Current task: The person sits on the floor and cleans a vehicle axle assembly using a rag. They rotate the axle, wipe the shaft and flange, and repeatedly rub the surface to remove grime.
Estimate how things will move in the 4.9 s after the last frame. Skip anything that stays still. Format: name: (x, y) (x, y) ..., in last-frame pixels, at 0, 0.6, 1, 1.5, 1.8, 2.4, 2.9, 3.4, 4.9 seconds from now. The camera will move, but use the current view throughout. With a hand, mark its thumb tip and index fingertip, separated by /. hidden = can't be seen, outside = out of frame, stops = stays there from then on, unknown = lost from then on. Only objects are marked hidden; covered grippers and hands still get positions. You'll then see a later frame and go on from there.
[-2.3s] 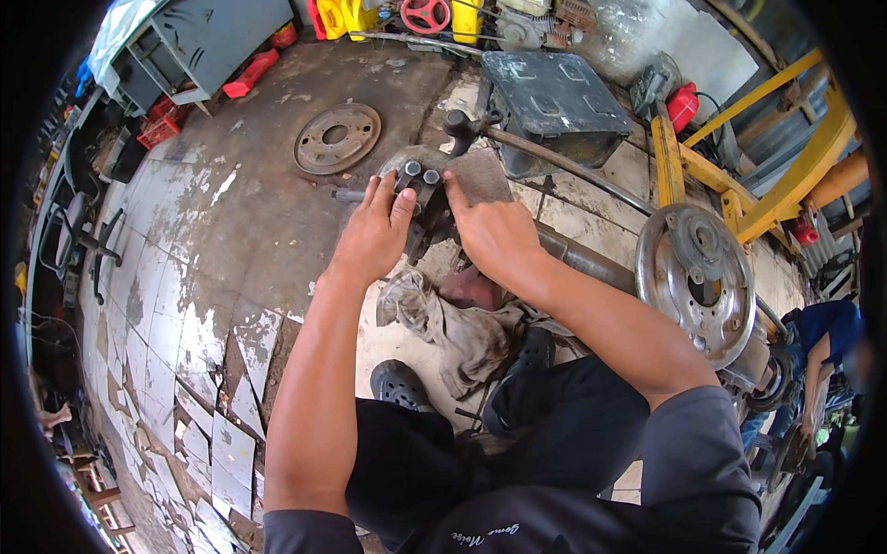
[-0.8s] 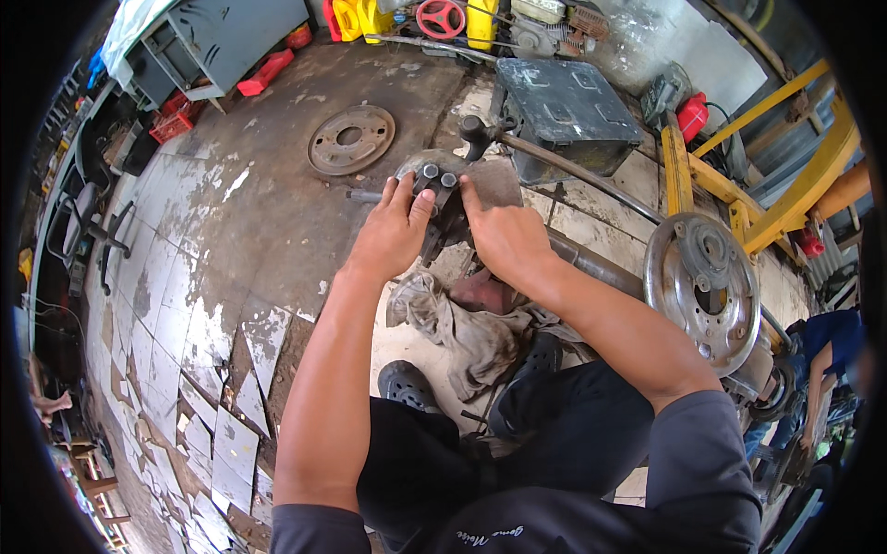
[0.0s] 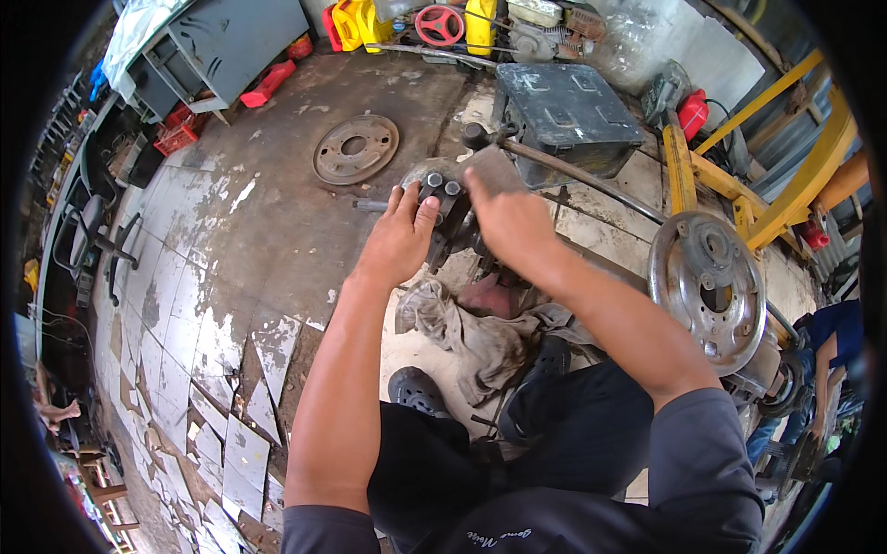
reddish-brown sandpaper sheet: (495, 172) (496, 164) (498, 154) (496, 186) (500, 196) (525, 211) (517, 204) (508, 243) (475, 225)
left hand: (433, 198)/(410, 182) (415, 190)/(399, 183) (385, 158)/(384, 166) (376, 196)/(388, 210) (372, 224)/(383, 244) (347, 315)/(357, 343) (219, 387)/(242, 420) (182, 276)/(196, 306) (336, 42)/(323, 68)
right hand: (495, 211)/(478, 171) (511, 199)/(483, 170) (536, 191)/(498, 166) (519, 224)/(481, 189) (518, 236)/(479, 202) (527, 243)/(503, 214) (513, 235)/(503, 210) (508, 263)/(515, 266) (448, 218)/(479, 233)

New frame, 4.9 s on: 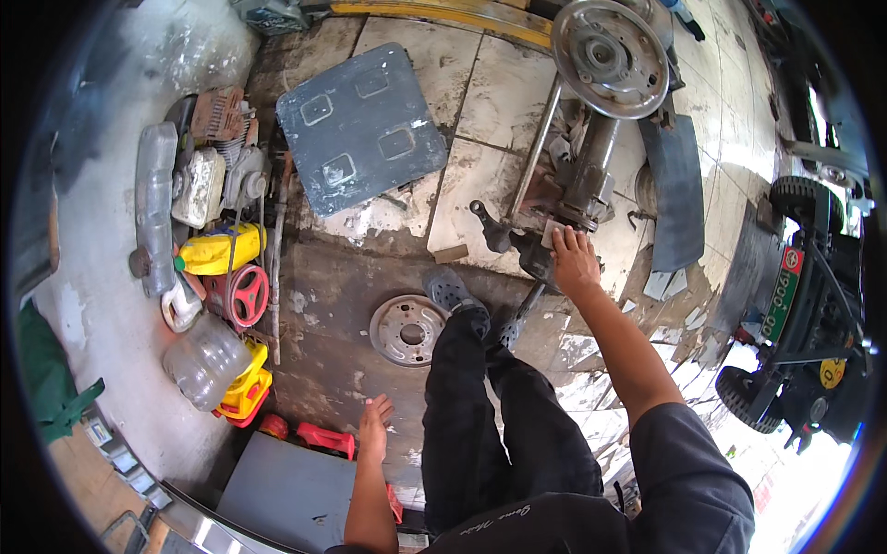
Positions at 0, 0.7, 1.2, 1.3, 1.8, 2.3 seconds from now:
reddish-brown sandpaper sheet: (553, 234) hidden hidden hidden hidden (531, 304)
left hand: (366, 401)/(384, 398) (247, 251)/(265, 263) (328, 112)/(323, 137) (366, 76)/(356, 102) (605, 9)/(583, 30) (592, 157)/(575, 166)
right hand: (554, 255)/(557, 230) (529, 280)/(538, 263) (538, 295)/(561, 296) (533, 300)/(560, 299) (511, 287)/(552, 295) (545, 313)/(545, 312)

